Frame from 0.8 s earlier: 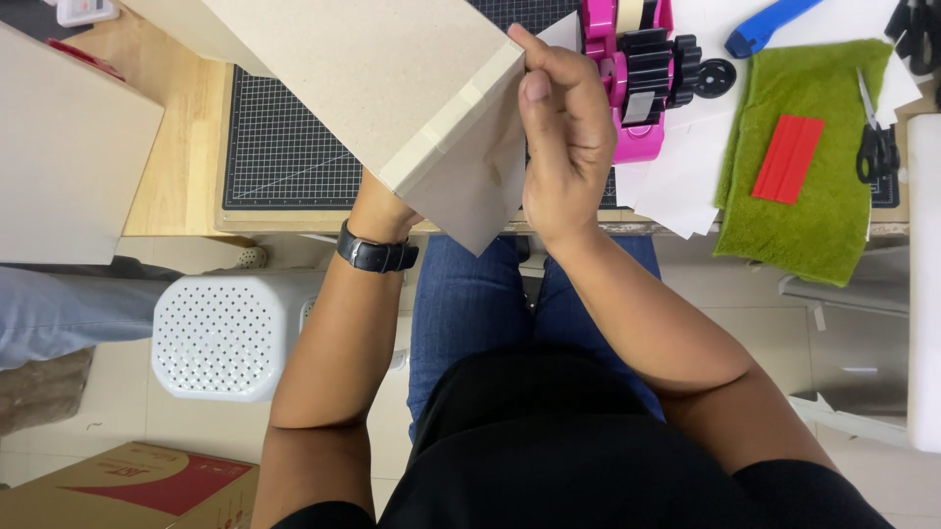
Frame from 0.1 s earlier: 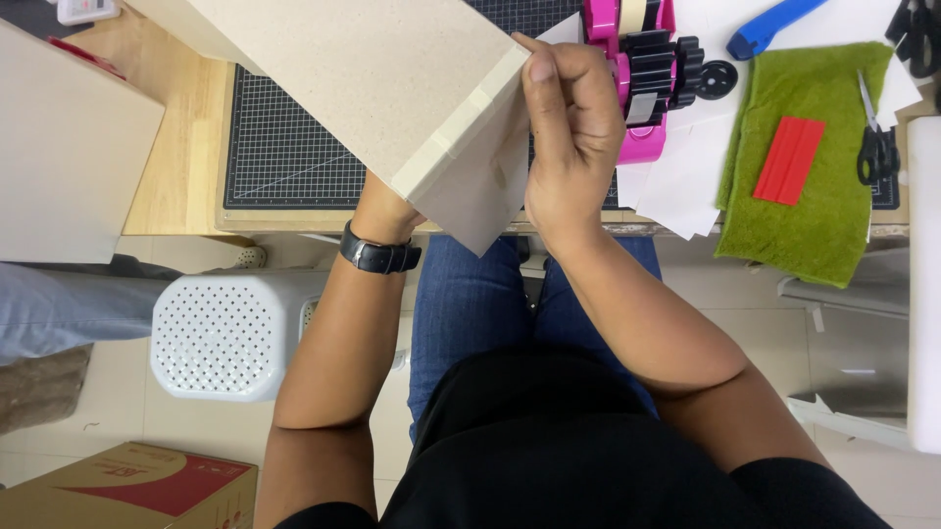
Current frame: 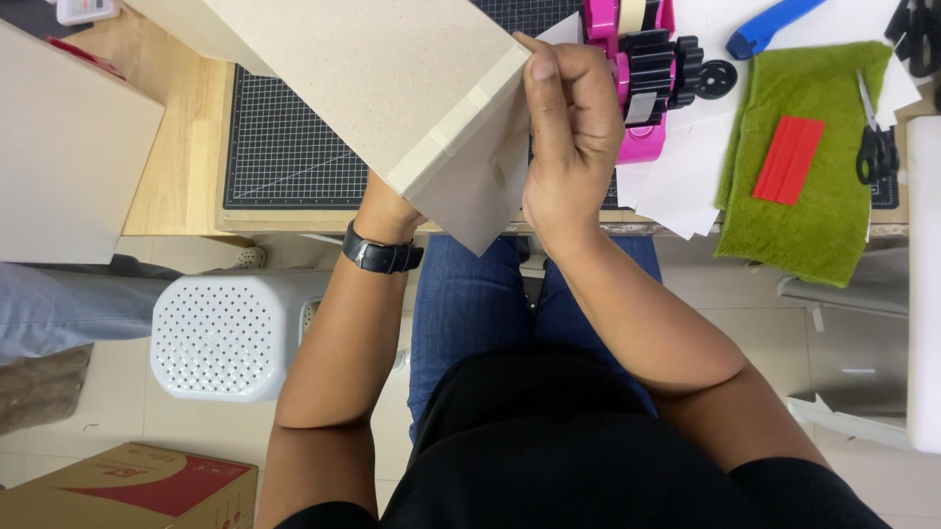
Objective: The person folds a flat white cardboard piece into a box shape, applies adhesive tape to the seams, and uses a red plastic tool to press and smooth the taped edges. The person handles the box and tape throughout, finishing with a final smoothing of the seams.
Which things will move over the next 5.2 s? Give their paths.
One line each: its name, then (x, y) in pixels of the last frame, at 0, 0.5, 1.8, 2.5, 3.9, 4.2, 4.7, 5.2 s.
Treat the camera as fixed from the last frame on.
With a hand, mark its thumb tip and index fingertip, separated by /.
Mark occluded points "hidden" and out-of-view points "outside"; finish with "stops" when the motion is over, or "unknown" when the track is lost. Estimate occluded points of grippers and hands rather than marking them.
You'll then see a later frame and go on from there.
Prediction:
folded cardboard box piece: (419, 96) (424, 96) (449, 85) (464, 79) (439, 86) stops
red plastic squeegee: (788, 160) (788, 160) (795, 148) (730, 99) (585, 93) (582, 91) (580, 82) (582, 75)
right hand: (543, 70)/(524, 74) (548, 74)/(529, 78) (770, 132)/(822, 121) (727, 83)/(756, 55) (578, 84)/(611, 74) (563, 87)/(600, 82) (569, 74)/(601, 78) (570, 67)/(601, 73)

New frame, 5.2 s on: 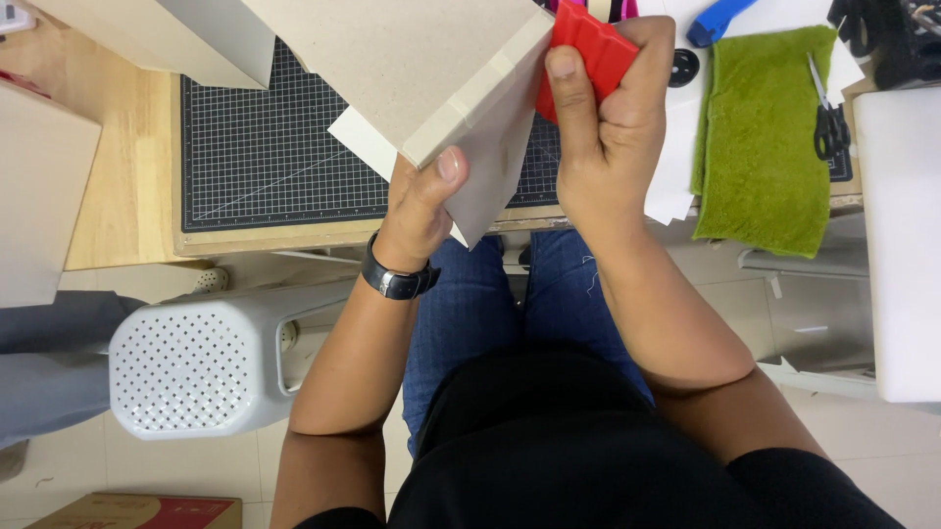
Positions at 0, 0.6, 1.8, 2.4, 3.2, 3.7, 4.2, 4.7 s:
folded cardboard box piece: (426, 82) (424, 75) (427, 79) (429, 77) (430, 78) (431, 74) (423, 87) (400, 86)
red plastic squeegee: (584, 62) (585, 71) (587, 62) (638, 57) (748, 145) stops
left hand: (462, 155)/(479, 85) (450, 153)/(470, 83) (452, 148)/(484, 82) (437, 144)/(468, 82) (447, 150)/(456, 73) (486, 156)/(487, 84) (445, 151)/(449, 189) (371, 180)/(405, 199)
right hand: (567, 55)/(595, 60) (569, 65)/(589, 62) (565, 60)/(590, 60) (656, 32)/(670, 6) (575, 47)/(574, 11) (567, 17)/(561, 12) (551, 22)/(548, 30) (537, 33)/(530, 7)

